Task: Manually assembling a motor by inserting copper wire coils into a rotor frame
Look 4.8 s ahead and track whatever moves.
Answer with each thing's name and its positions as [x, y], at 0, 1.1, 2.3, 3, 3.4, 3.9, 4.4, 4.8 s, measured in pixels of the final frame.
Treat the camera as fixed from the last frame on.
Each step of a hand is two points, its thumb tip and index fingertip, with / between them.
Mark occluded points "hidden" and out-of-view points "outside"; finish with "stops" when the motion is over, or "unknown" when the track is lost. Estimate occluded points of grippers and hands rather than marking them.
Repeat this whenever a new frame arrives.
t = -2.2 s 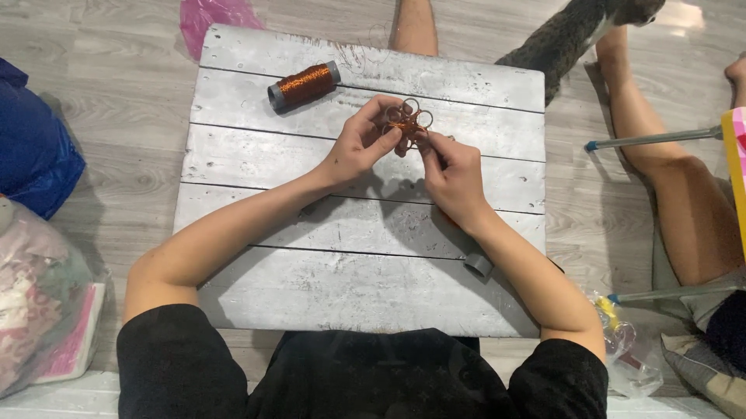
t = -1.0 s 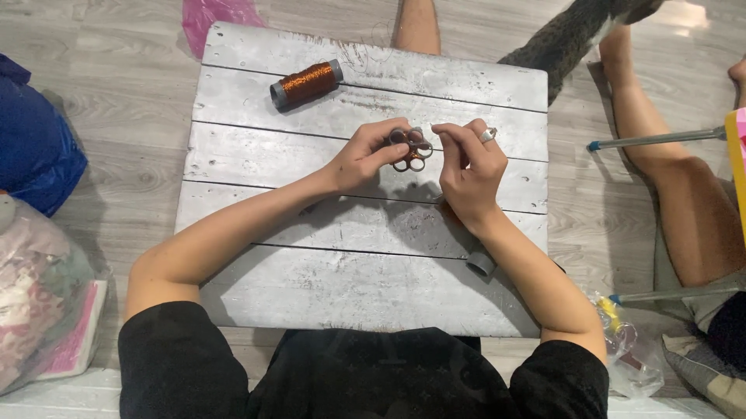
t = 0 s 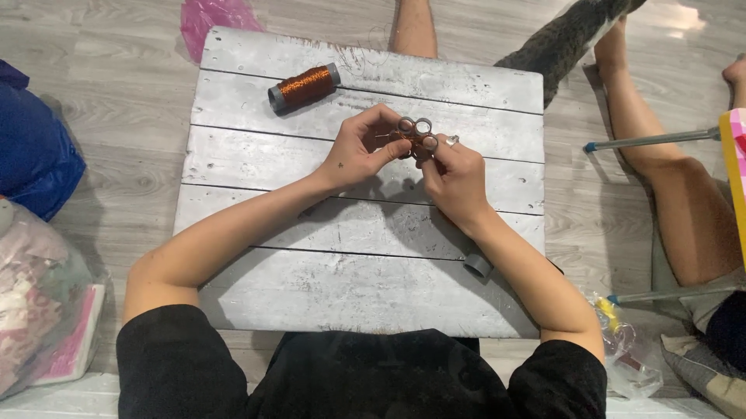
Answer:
flower-shaped metal ring rotor frame wound with copper wire: [414, 139] [410, 145] [403, 124] [409, 148] [410, 142] [406, 128] [403, 126] [413, 154]
left hand: [412, 142]/[413, 130] [416, 149]/[422, 134] [407, 132]/[403, 117] [409, 149]/[418, 136] [404, 143]/[411, 129] [410, 140]/[401, 121] [407, 132]/[403, 114] [411, 152]/[429, 130]
right hand: [424, 148]/[415, 154] [447, 136]/[430, 137] [427, 142]/[410, 144] [437, 129]/[422, 129] [414, 151]/[414, 159] [413, 156]/[412, 166] [415, 154]/[406, 160] [447, 130]/[430, 136]

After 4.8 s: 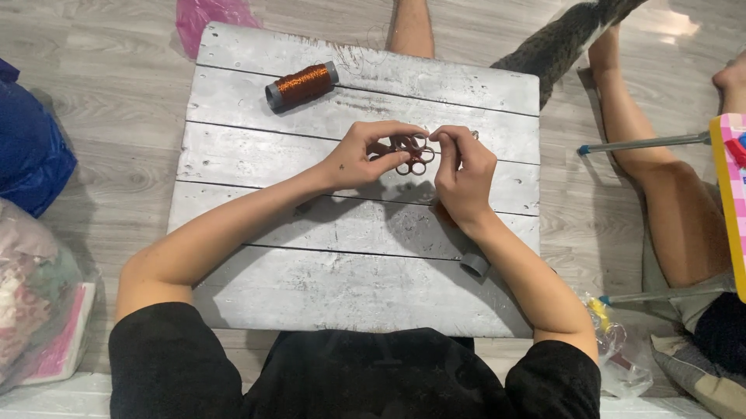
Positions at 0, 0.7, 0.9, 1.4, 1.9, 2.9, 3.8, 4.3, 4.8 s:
flower-shaped metal ring rotor frame wound with copper wire: [411, 154] [410, 137] [407, 127] [410, 143] [408, 173] [407, 145] [408, 141] [410, 133] [406, 131]
gray PVC elbow pipe wound with copper wire: [463, 246] [463, 246] [463, 246] [463, 246] [470, 236] [450, 233] [460, 237] stops
left hand: [410, 152]/[428, 130] [405, 143]/[410, 111] [405, 134]/[398, 107] [412, 147]/[421, 118] [405, 170]/[423, 156] [401, 149]/[418, 118] [411, 148]/[411, 128] [406, 133]/[412, 118] [410, 138]/[410, 114]
right hand: [446, 131]/[429, 136] [415, 151]/[417, 168] [406, 160]/[407, 167] [433, 154]/[417, 158] [439, 144]/[433, 143] [418, 157]/[417, 158] [421, 158]/[424, 169] [425, 149]/[423, 157] [419, 160]/[417, 159]

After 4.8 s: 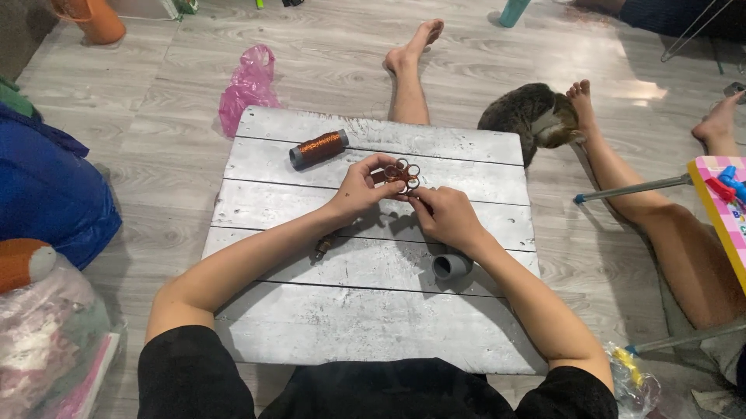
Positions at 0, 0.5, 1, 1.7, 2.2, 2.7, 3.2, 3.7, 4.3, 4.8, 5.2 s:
flower-shaped metal ring rotor frame wound with copper wire: [401, 177] [395, 168] [404, 187] [398, 197] [404, 200] [403, 182] [397, 177] [389, 164] [380, 159] [366, 154] [375, 153]
gray PVC elbow pipe wound with copper wire: [452, 258] [451, 254] [456, 258] [434, 248] [436, 244] [436, 244] [443, 236] [456, 227] [459, 210] [453, 214] [442, 214]
left hand: [404, 182]/[403, 164] [400, 176]/[395, 159] [406, 194]/[414, 176] [392, 199]/[406, 184] [399, 192]/[416, 185] [396, 180]/[405, 158] [392, 175]/[396, 158] [385, 163]/[386, 139] [376, 159]/[376, 145] [361, 153]/[363, 152] [368, 157]/[366, 155]
right hand: [414, 200]/[412, 200] [412, 205]/[412, 202] [426, 196]/[424, 193] [416, 190]/[414, 183] [420, 194]/[407, 189] [414, 231]/[413, 211] [431, 238]/[428, 192] [453, 229]/[441, 189] [467, 218]/[443, 189] [466, 217]/[436, 196] [452, 225]/[426, 209]

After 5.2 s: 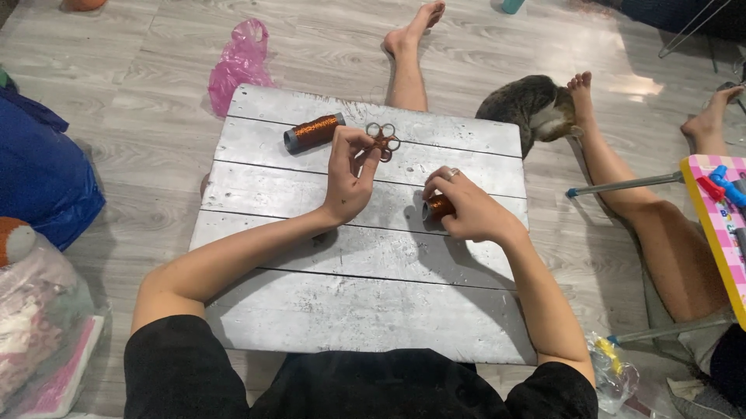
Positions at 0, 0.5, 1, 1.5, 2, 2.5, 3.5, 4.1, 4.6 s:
flower-shaped metal ring rotor frame wound with copper wire: [381, 142] [401, 160] [408, 174] [416, 198] [409, 168] [402, 162] [400, 177] stops
left hand: [373, 146]/[372, 143] [392, 160]/[389, 150] [404, 173]/[406, 160] [410, 195]/[415, 171] [403, 172]/[392, 153] [399, 166]/[386, 158] [404, 185]/[392, 159] stops
right hand: [455, 218]/[428, 201] [417, 183]/[407, 178] [432, 182]/[425, 185] [428, 178]/[427, 172] [420, 185]/[412, 176] [422, 194]/[411, 188] [437, 201]/[415, 193] stops

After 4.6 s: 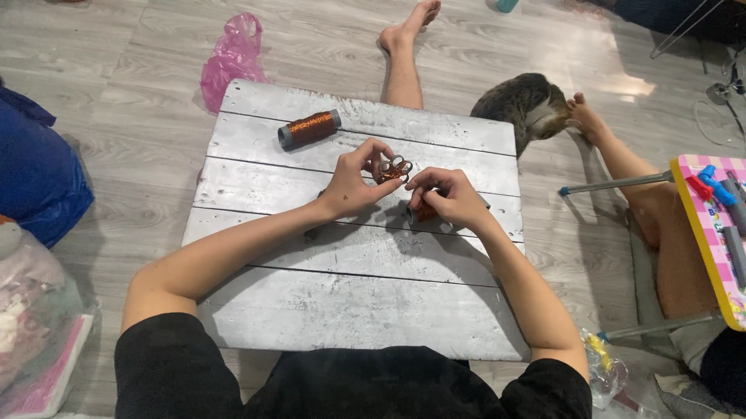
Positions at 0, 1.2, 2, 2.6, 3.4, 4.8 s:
gray PVC elbow pipe wound with copper wire: [443, 204] [443, 204] [443, 204] [443, 204] [443, 204] [449, 179]
left hand: [400, 181]/[393, 159] [400, 181]/[391, 158] [401, 178]/[392, 156] [401, 179]/[392, 157] [400, 178]/[391, 157] [398, 169]/[384, 126]
right hand: [430, 197]/[409, 191] [431, 197]/[411, 191] [431, 199]/[413, 193] [432, 199]/[412, 194] [432, 199]/[412, 194] [404, 194]/[402, 192]

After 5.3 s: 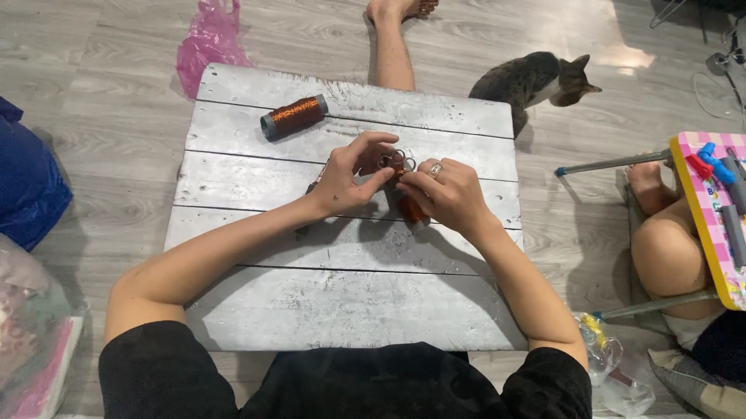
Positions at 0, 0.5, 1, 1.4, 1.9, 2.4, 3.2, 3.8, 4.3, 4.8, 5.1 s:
flower-shaped metal ring rotor frame wound with copper wire: [396, 164] [394, 186] [389, 162] [395, 159] [393, 160] [399, 173] [389, 155] [389, 150] [402, 176] [406, 191] [404, 194]
gray PVC elbow pipe wound with copper wire: [410, 200] [414, 190] [414, 190] [414, 190] [413, 166] [417, 160] [410, 155] stops
left hand: [393, 168]/[400, 137] [392, 178]/[403, 155] [379, 149]/[386, 132] [382, 150]/[384, 131] [382, 152]/[384, 135] [389, 161]/[391, 143] [376, 145]/[376, 131] [390, 156]/[378, 138] [402, 186]/[403, 157] [400, 196]/[406, 168] [401, 196]/[406, 173]
right hand: [404, 179]/[407, 180] [411, 171]/[406, 173] [420, 161]/[414, 159] [434, 187]/[428, 175] [429, 193]/[427, 163] [439, 186]/[427, 168] [434, 185]/[428, 174] [407, 195]/[399, 190] [415, 185]/[410, 187] [421, 180]/[418, 179] [423, 180]/[420, 177]

